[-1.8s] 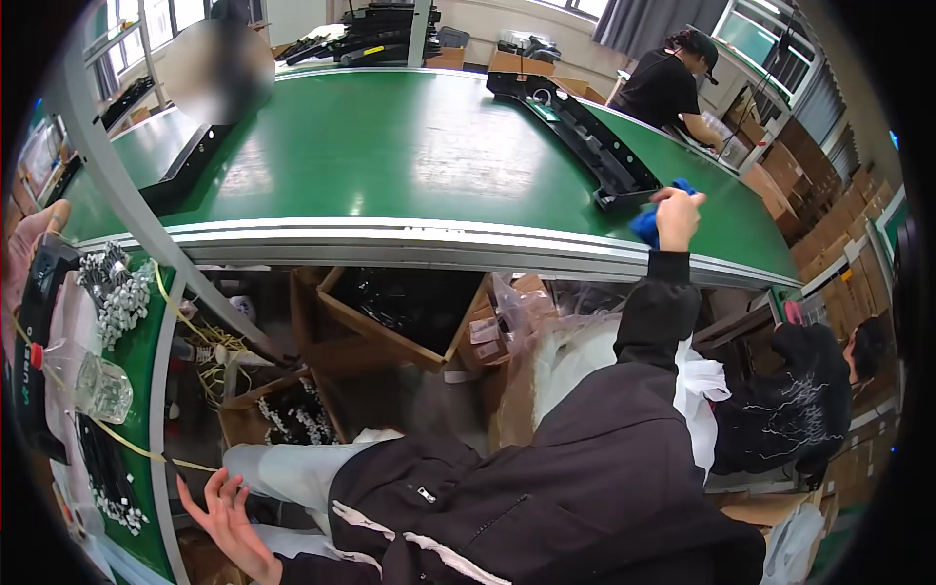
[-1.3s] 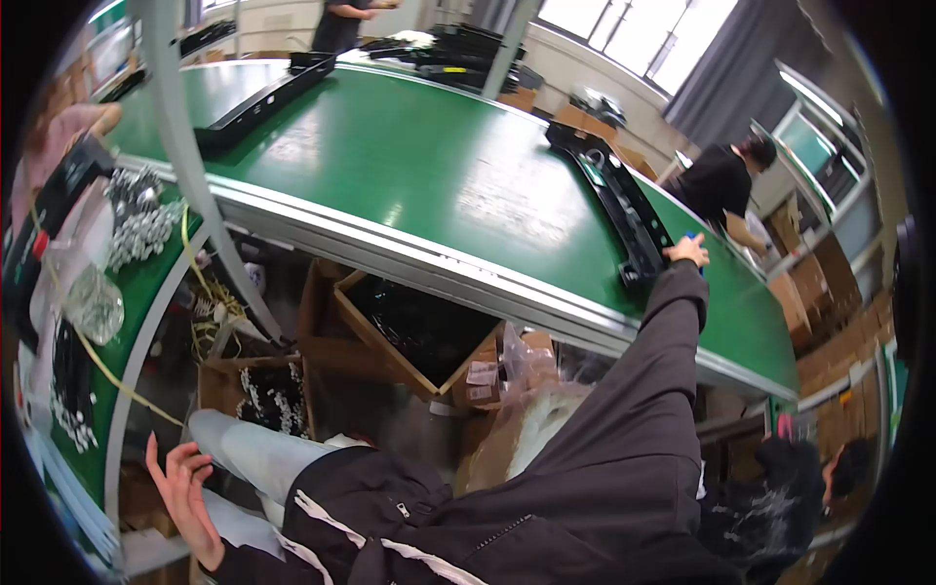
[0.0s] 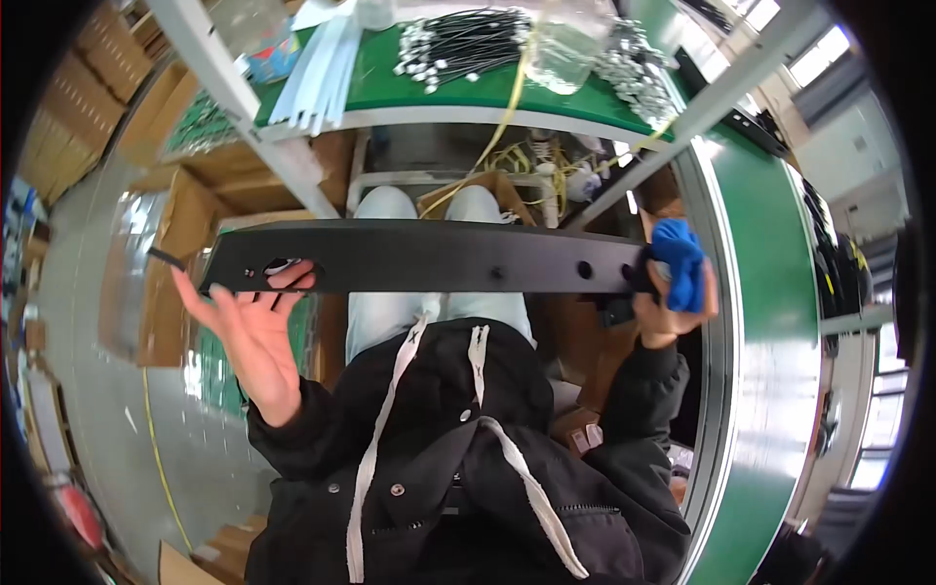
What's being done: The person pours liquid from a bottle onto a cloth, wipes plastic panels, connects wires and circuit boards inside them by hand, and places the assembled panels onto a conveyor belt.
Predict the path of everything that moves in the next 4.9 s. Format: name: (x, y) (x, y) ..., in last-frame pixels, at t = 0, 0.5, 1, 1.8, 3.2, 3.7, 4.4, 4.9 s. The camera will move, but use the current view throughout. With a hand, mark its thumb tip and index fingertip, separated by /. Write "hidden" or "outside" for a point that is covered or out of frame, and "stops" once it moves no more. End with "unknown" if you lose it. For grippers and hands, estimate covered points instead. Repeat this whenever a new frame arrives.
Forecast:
long black plastic panel: (431, 257) (421, 247) (449, 233) (421, 244) (421, 247) (426, 241) (394, 245) (432, 258)
blue cloth: (677, 263) (598, 210) (411, 239) (272, 279) (604, 79) (610, 96) stops
small black tape strip: (165, 259) (247, 255) (270, 245) hidden (265, 253) hidden hidden hidden
left hand: (218, 288)/(189, 256) (294, 269)/(254, 259) (302, 263)/(274, 250) (278, 299)/(281, 276) (303, 281)/(277, 263) (296, 280)/(289, 264) (296, 274)/(262, 256) (301, 238)/(279, 219)
right hand: (657, 265)/(675, 256) (574, 237)/(578, 214) (419, 248)/(418, 217) (285, 294)/(276, 261) (588, 85)/(609, 62) (301, 244)/(297, 233) (355, 254)/(343, 228) (478, 207)/(455, 170)

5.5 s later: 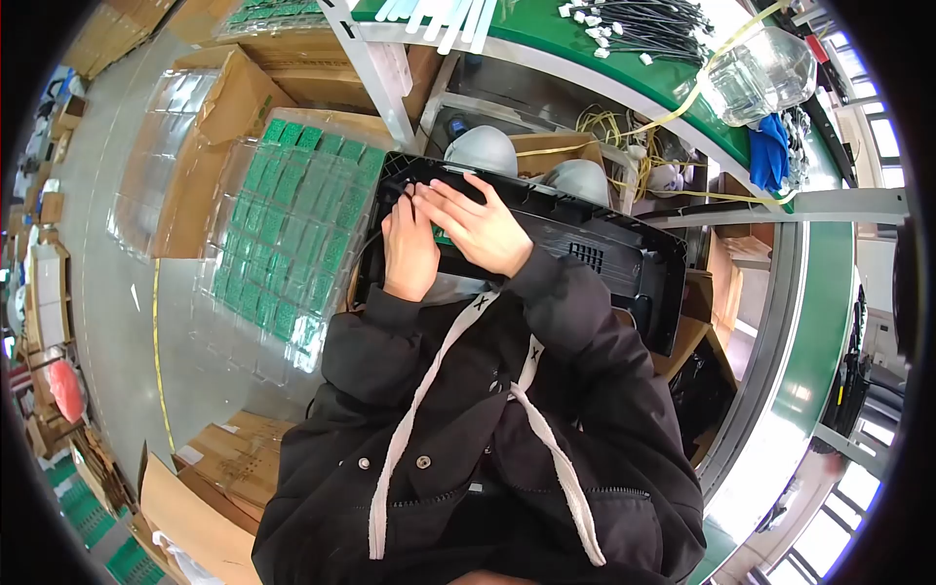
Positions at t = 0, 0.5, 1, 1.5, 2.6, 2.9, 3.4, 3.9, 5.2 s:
long black plastic panel: (541, 234) (527, 230) (517, 241) (510, 231) (510, 232) (522, 231) (535, 242) (513, 246) (831, 406)
left hand: (422, 227)/(419, 187) (428, 233)/(425, 197) (430, 236)/(427, 203) (430, 234)/(426, 206) (440, 229)/(431, 197) (442, 230)/(432, 197) (440, 228)/(430, 197) (437, 230)/(436, 201) (550, 307)/(591, 284)
right hand: (451, 227)/(421, 197) (451, 214)/(419, 187) (429, 192)/(429, 180) (430, 188)/(429, 185) (426, 183)/(419, 171) (431, 181)/(425, 155) (431, 182)/(429, 164) (577, 195)/(592, 170) (814, 436)/(813, 444)

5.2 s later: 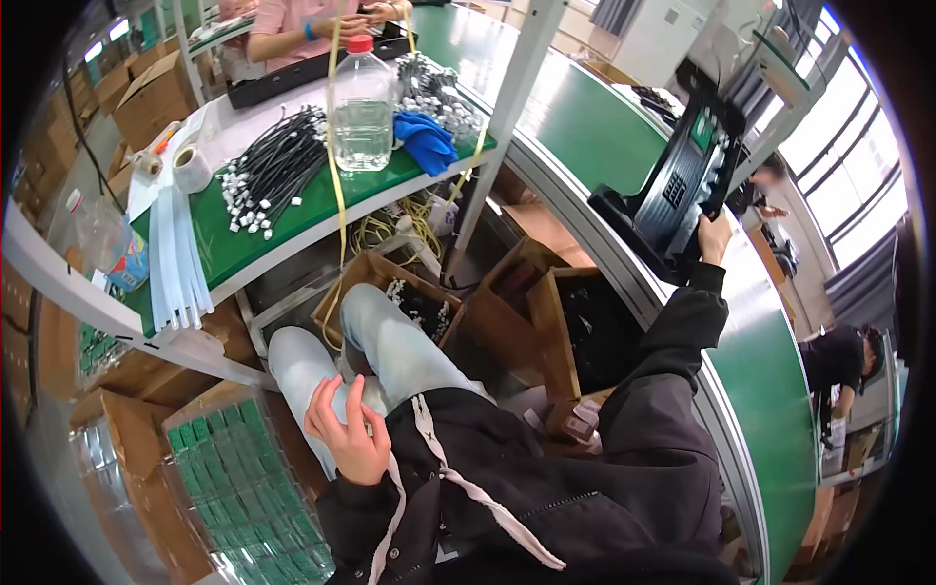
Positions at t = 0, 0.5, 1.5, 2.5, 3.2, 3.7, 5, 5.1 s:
long black plastic panel: (680, 183) (617, 148) (543, 85) stops
blue cloth: (424, 142) (424, 142) (429, 123) (378, 302) (382, 319) (372, 343) (366, 347) (364, 345)
left hand: (361, 413)/(359, 381) (350, 393)/(342, 363) (320, 409)/(305, 381) (387, 347)/(371, 320) (393, 348)/(378, 327) (334, 349)/(340, 350) (327, 342)/(340, 346) (324, 342)/(338, 345)
right hand: (700, 212)/(709, 215) (644, 163)/(647, 170) (436, 117)/(438, 99) (389, 272)/(354, 290) (392, 284)/(358, 312) (362, 315)/(349, 330) (355, 314)/(345, 319) (357, 311)/(346, 316)

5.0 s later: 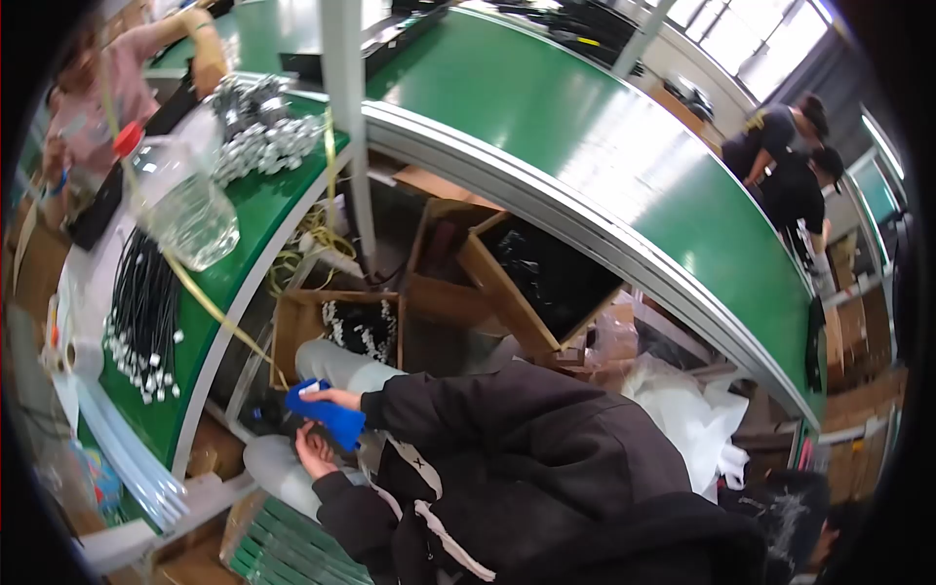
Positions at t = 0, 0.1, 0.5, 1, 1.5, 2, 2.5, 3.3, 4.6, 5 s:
left hand: (295, 429)/(308, 423) (292, 430)/(306, 423) (294, 432)/(309, 428) (297, 431)/(312, 434) (294, 424)/(308, 420) (303, 430)/(318, 434) (306, 429)/(324, 437) unknown
right hand: (301, 393)/(296, 400) (301, 390)/(295, 397) (305, 390)/(301, 400) (312, 383)/(308, 397) (306, 385)/(303, 399) (302, 396)/(305, 417) (303, 412)/(309, 428) (306, 398)/(319, 418) (308, 399)/(316, 418) (303, 398)/(308, 414)

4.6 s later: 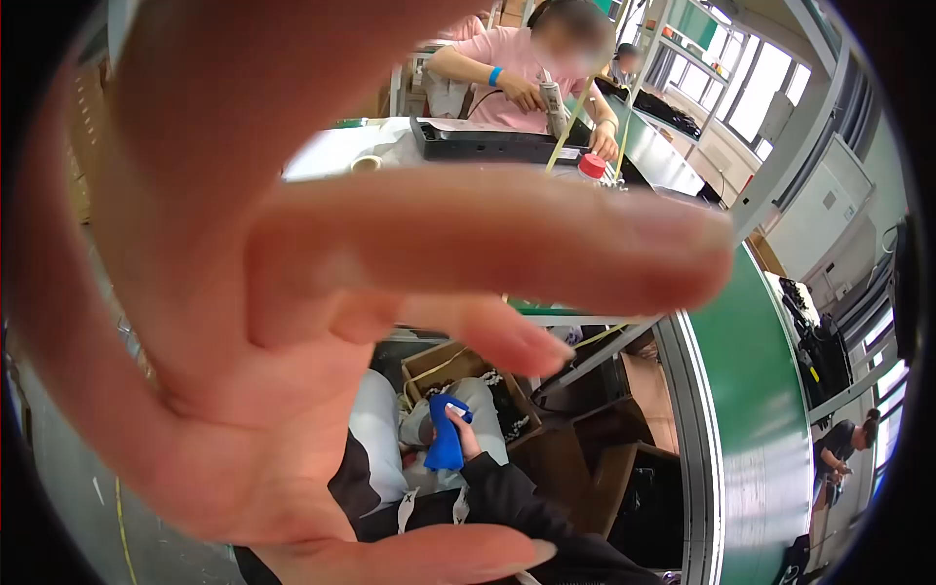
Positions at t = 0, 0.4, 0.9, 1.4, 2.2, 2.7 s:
blue cloth: (446, 433) (446, 441) (450, 432) (486, 443) hidden hidden
left hand: (415, 399)/(413, 308) (464, 448)/(492, 397) (416, 399)/(421, 391) (411, 397)/(411, 375) (403, 388)/(405, 372) (401, 389)/(405, 374)
right hand: (447, 408)/(432, 421) (451, 405)/(435, 414) (458, 408)/(443, 407) (492, 435)/(480, 417) unknown

